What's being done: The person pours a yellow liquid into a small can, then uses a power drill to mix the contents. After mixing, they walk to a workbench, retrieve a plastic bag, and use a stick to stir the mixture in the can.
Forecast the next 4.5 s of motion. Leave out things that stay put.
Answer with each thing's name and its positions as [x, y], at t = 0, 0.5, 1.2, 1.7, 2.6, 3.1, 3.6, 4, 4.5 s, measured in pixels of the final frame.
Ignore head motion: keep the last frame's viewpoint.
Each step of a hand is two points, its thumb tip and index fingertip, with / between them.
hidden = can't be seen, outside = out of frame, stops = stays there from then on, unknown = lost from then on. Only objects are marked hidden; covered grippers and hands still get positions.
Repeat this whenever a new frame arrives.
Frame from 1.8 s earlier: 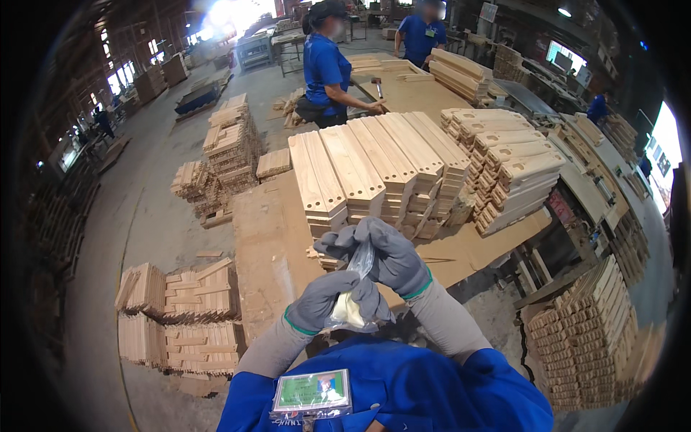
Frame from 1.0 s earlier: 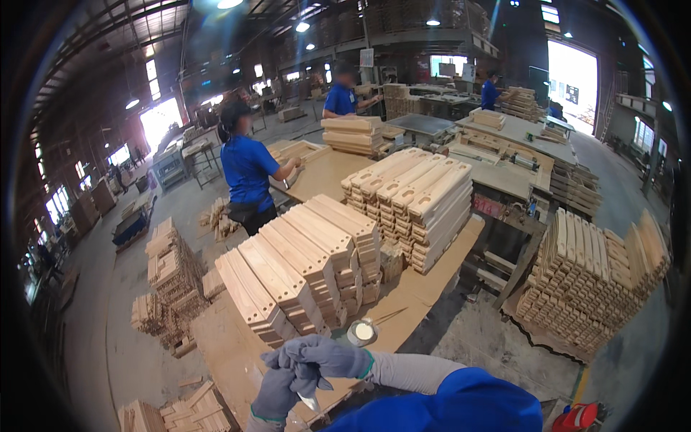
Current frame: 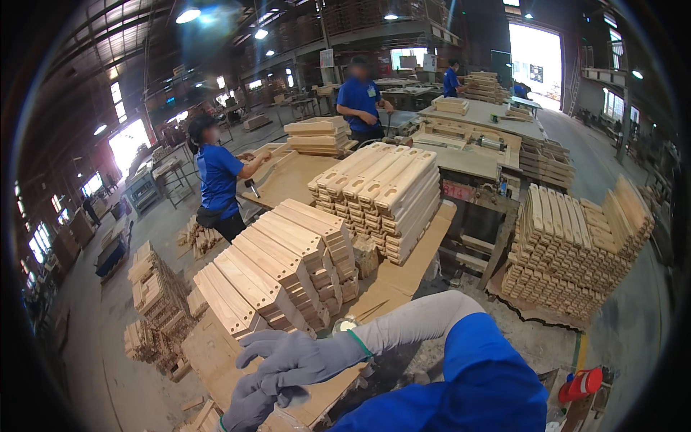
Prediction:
small clear plastic bag of pale yellow paste: [279, 406] [280, 407] [282, 409] [263, 381] [289, 362] [291, 366] [285, 375] [307, 390] [279, 397]
left hand: [275, 389]/[288, 382] [285, 409]/[278, 401] [278, 422]/[271, 412] [253, 364]/[269, 376] [283, 369]/[289, 361] [287, 377]/[288, 369] [276, 377]/[290, 377] [297, 374]/[305, 376] [277, 374]/[289, 371]
right hand: [275, 389]/[277, 388] [285, 395]/[305, 404] [307, 396]/[313, 402] [305, 354]/[277, 358] [295, 359]/[287, 357] [299, 360]/[294, 357] [312, 370]/[297, 365] [301, 354]/[285, 346] [318, 363]/[290, 366]

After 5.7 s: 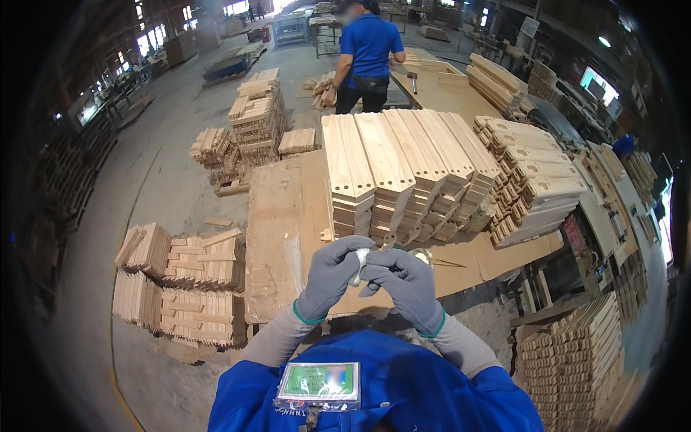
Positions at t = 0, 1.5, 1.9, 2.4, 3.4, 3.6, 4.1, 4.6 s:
small clear plastic bag of pale yellow paste: [357, 268] [358, 302] [357, 297] [351, 284] [365, 274] [371, 279] [371, 293] [358, 273]
left hand: [360, 254]/[370, 244] [342, 295]/[351, 295] [350, 292]/[357, 285] [346, 279]/[355, 275] [359, 284]/[362, 264] [363, 285]/[364, 271] [366, 286]/[366, 267] [352, 280]/[351, 262]
right hand: [371, 274]/[367, 263] [368, 295]/[362, 289] [359, 286]/[357, 278] [366, 280]/[361, 272] [368, 279]/[368, 265] [377, 280]/[377, 268] [393, 288]/[383, 278] [366, 286]/[365, 262]

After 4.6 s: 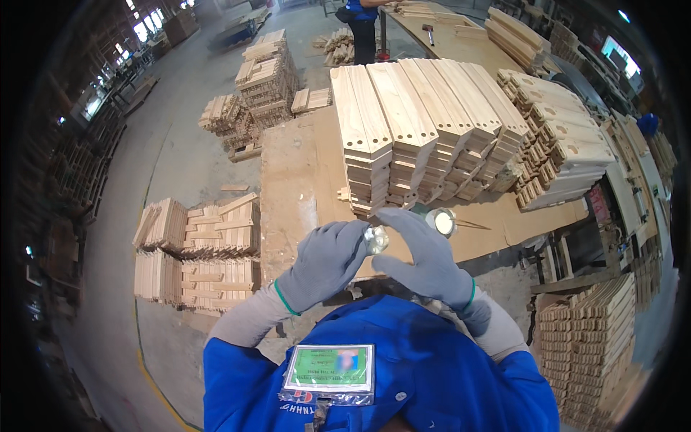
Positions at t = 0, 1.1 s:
small clear plastic bag of pale yellow paste: [375, 240] [378, 287]
left hand: [368, 248]/[367, 228] [364, 273]/[368, 294]
right hand: [384, 255]/[383, 228] [395, 296]/[390, 287]

